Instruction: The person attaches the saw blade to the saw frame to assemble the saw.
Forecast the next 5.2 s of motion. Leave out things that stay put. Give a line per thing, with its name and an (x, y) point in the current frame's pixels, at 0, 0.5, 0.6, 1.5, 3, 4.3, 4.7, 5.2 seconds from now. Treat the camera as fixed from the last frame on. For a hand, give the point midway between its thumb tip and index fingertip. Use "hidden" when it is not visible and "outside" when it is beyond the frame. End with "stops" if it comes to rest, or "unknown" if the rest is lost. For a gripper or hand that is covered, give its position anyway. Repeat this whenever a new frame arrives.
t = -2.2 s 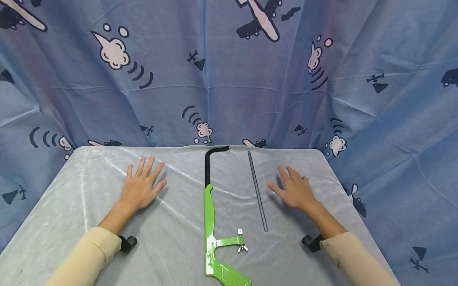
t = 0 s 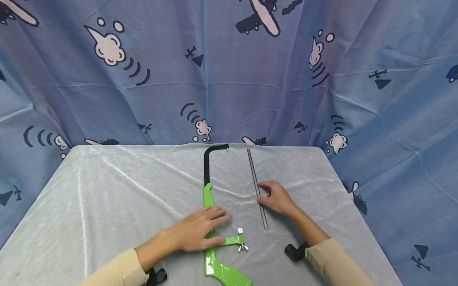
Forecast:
thin metal saw blade: (257, 189) (257, 189) (256, 189) (254, 189) (241, 187) (234, 188) stops
left hand: (236, 226) (239, 231) (239, 231) (241, 235) (236, 243) stops
right hand: (266, 192) (265, 191) (265, 191) (263, 189) (251, 188) (245, 190) stops

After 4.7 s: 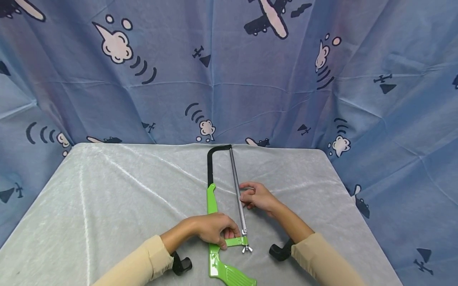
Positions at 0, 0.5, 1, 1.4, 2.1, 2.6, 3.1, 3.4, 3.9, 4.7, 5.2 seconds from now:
right hand: (247, 192) (247, 193) (246, 193) (247, 194) (250, 211) (256, 244) (258, 250) (258, 252) stops

